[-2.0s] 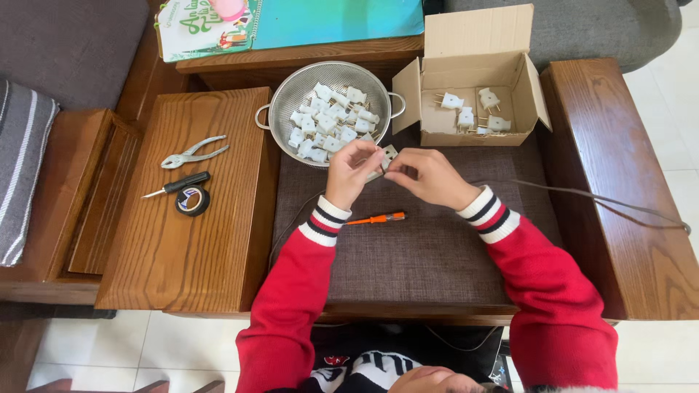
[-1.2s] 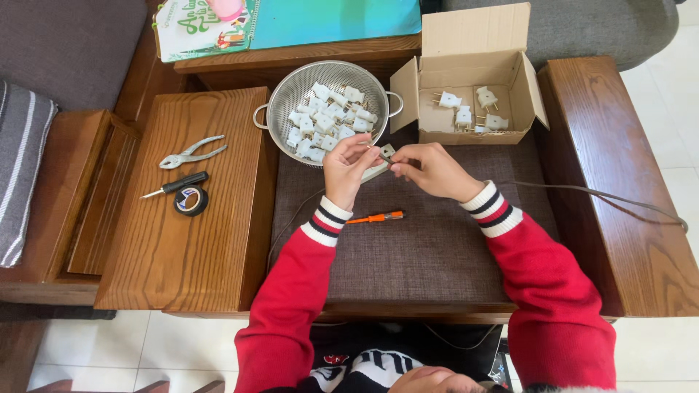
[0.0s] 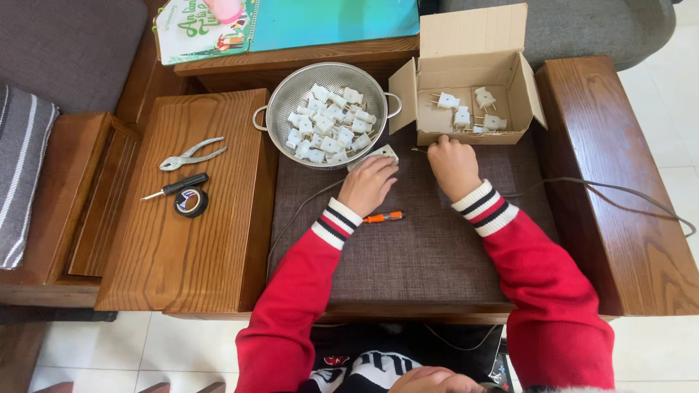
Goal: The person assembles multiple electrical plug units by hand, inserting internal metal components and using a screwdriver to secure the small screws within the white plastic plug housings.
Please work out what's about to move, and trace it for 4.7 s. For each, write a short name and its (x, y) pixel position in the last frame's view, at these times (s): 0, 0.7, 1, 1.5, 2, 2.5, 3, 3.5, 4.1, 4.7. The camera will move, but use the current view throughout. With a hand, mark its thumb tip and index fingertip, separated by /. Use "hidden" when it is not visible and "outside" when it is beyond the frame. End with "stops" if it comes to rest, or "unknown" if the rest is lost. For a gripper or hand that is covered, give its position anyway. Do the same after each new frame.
orange screwdriver: (379, 217) (379, 217) (379, 217) (379, 217) (379, 217) (379, 217) (379, 217) (379, 217) (379, 217) (370, 205)
white two-pin plug: (462, 117) (462, 117) (462, 117) (457, 117) (452, 89) (441, 97) (450, 93) (389, 154) (353, 132) (333, 129)
left hand: (395, 178)/(398, 168) (392, 175)/(396, 167) (393, 177)/(396, 167) (394, 177)/(396, 168) (393, 176)/(396, 167) (396, 173)/(399, 166) (344, 141)/(353, 133) (377, 149)/(389, 143) (359, 142)/(353, 115) (333, 134)/(327, 114)
right hand: (436, 155)/(439, 154) (445, 119)/(467, 116) (447, 121)/(464, 125) (446, 123)/(458, 132) (451, 110)/(448, 105) (435, 114)/(450, 87) (441, 108)/(462, 86) (396, 157)/(392, 146) (382, 186)/(394, 183) (385, 204)/(388, 203)

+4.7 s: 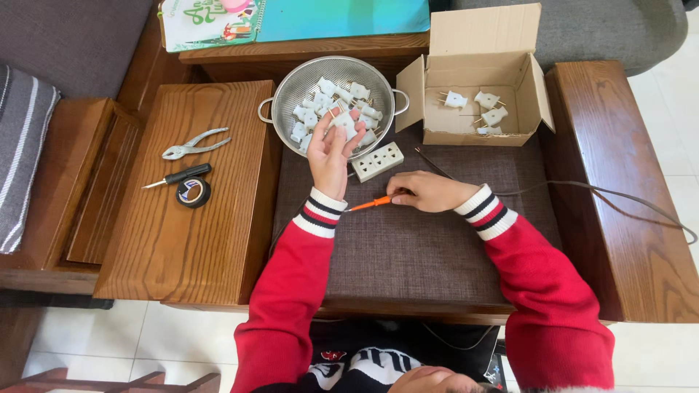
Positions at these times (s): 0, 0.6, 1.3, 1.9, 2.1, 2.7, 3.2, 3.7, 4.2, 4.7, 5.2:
orange screwdriver: (376, 202) (392, 150) (431, 144) (430, 147) (431, 149) (430, 156) (428, 157) (527, 113) (561, 106) (435, 156) (413, 194)
white two-pin plug: (344, 123) (352, 125) (392, 153) (386, 147) (384, 149) (382, 146) (384, 146) (460, 119) (476, 110) stops
left hand: (342, 128)/(337, 108) (353, 132)/(345, 108) (395, 162)/(392, 143) (380, 150)/(379, 129) (378, 149)/(376, 128) (377, 145)/(379, 131) (377, 146)/(379, 133) (457, 122)/(459, 108) (464, 107)/(473, 98) (327, 129)/(329, 116) (334, 123)/(344, 120)
right hand: (390, 201)/(393, 200) (414, 154)/(401, 149) (440, 149)/(437, 143) (438, 152)/(438, 145) (437, 154)/(438, 146) (435, 158)/(436, 153) (433, 159)/(434, 154) (526, 132)/(527, 119) (554, 127)/(552, 113) (450, 164)/(444, 161) (458, 130)/(461, 127)

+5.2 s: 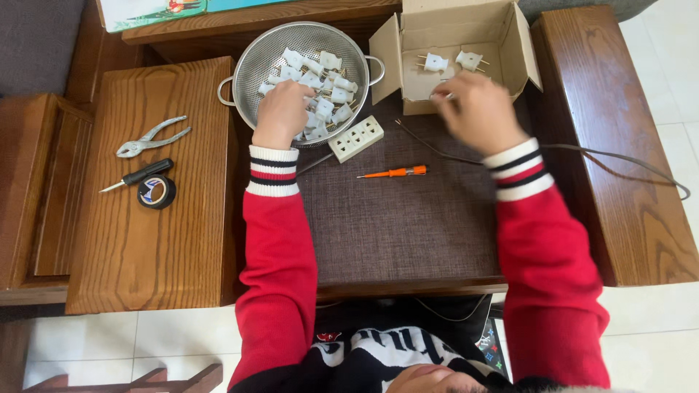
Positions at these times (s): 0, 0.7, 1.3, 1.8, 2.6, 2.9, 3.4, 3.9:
left hand: (303, 101)/(314, 97) (312, 106)/(315, 93) (311, 104)/(318, 91) (306, 91)/(308, 77) (301, 81)/(310, 69) (300, 82)/(312, 69) (340, 68)/(347, 62) (313, 83)/(319, 72)
right hand: (436, 99)/(439, 95) (430, 84)/(441, 98) (473, 56)/(472, 59) (479, 50)/(472, 49) (473, 51)/(468, 43) (462, 60)/(458, 51) (416, 93)/(405, 86) (444, 72)/(452, 76)

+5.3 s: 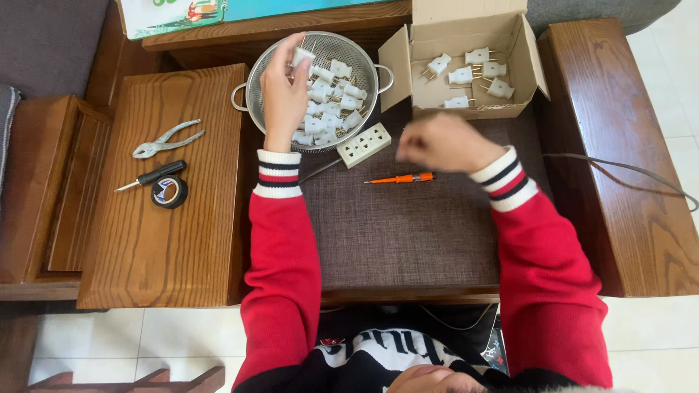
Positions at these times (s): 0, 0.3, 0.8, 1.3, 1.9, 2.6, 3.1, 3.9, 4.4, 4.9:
orange screwdriver: (401, 178) (399, 183) (402, 105) (397, 118) (394, 122) (395, 122) (399, 120) (404, 115) (403, 116) (409, 116)
white plug housing: (303, 58) (293, 48) (334, 95) (341, 108) (347, 113) (347, 110) (348, 110) (352, 113) (354, 116) (358, 117)
left hand: (304, 61)/(304, 35) (306, 51)/(291, 24) (324, 92)/(337, 76) (334, 112)/(339, 86) (344, 118)/(344, 96) (347, 117)/(344, 93) (349, 118)/(343, 94) (353, 121)/(348, 91) (352, 120)/(354, 99) (356, 120)/(359, 100)
right hand: (401, 150)/(398, 157) (403, 188)/(405, 183) (413, 104)/(402, 102) (401, 120)/(398, 113) (399, 121)/(394, 116) (406, 119)/(408, 126) (395, 125)/(399, 118) (425, 102)/(418, 99) (422, 106)/(419, 106) (426, 107)/(422, 99)

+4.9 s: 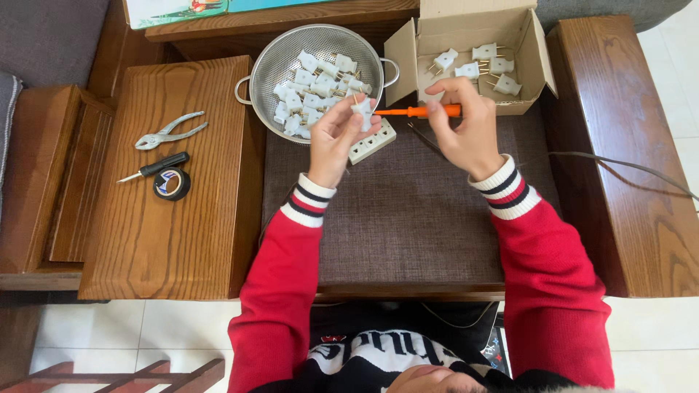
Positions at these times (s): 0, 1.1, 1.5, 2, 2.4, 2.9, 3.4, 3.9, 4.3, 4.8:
orange screwdriver: (415, 111) (464, 79) (442, 86) (447, 101) (456, 132) (480, 137) stops
white plug housing: (363, 111) (402, 170) (403, 168) (405, 169) (405, 166) (402, 158) (397, 152) (387, 139) (391, 142) (390, 155)
brass plug pin: hidden hidden (423, 167) (421, 169) (418, 169) (413, 166) (407, 164) (407, 164) (408, 164) (404, 132)
left hand: (361, 115)/(364, 94) (408, 175)/(411, 167) (411, 167)/(411, 159) (417, 179)/(411, 157) (410, 173)/(414, 159) (409, 163)/(409, 148) (403, 159)/(405, 146) (394, 138)/(400, 125) (397, 141)/(402, 127) (403, 150)/(399, 135)
right hand: (432, 103)/(428, 94) (487, 62)/(480, 65) (459, 76)/(452, 83) (457, 87)/(454, 92) (468, 136)/(470, 127) (414, 150)/(412, 150) (421, 158)/(419, 153) (426, 143)/(422, 142) (418, 164)/(416, 154) (413, 135)/(410, 130)

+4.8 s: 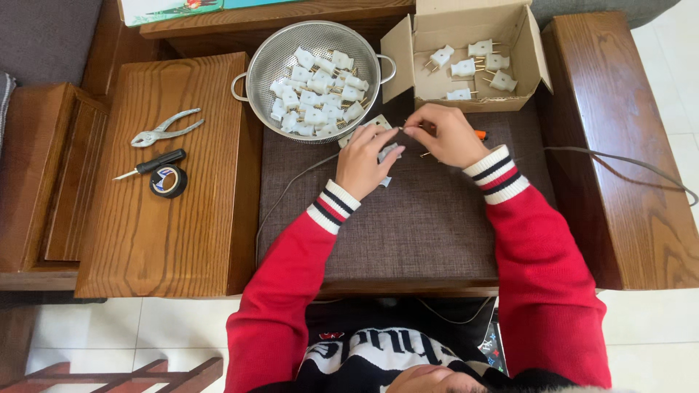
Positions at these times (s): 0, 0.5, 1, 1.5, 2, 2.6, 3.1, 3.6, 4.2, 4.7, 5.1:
orange screwdriver: (476, 134) (476, 134) (438, 129) (409, 108) (405, 113) (402, 120) (405, 120) stops
brass plug pin: (401, 129) (393, 129) (362, 108) (362, 110) (370, 115) (363, 116) stops
left hand: (400, 147)/(396, 132) (389, 132)/(389, 125) (360, 116)/(360, 102) (353, 112)/(358, 104) (368, 120)/(371, 115) (360, 116)/(364, 108) (363, 118)/(368, 112) (367, 121)/(372, 113) (364, 119)/(364, 107) stops
right hand: (410, 132)/(406, 127) (404, 127)/(399, 124) (442, 133)/(450, 126) (419, 115)/(413, 106) (414, 115)/(405, 106) (408, 121)/(402, 111) (412, 119)/(407, 113) (417, 112)/(414, 108) (414, 114)/(411, 108) (419, 114)/(415, 108) (416, 120)/(414, 113)

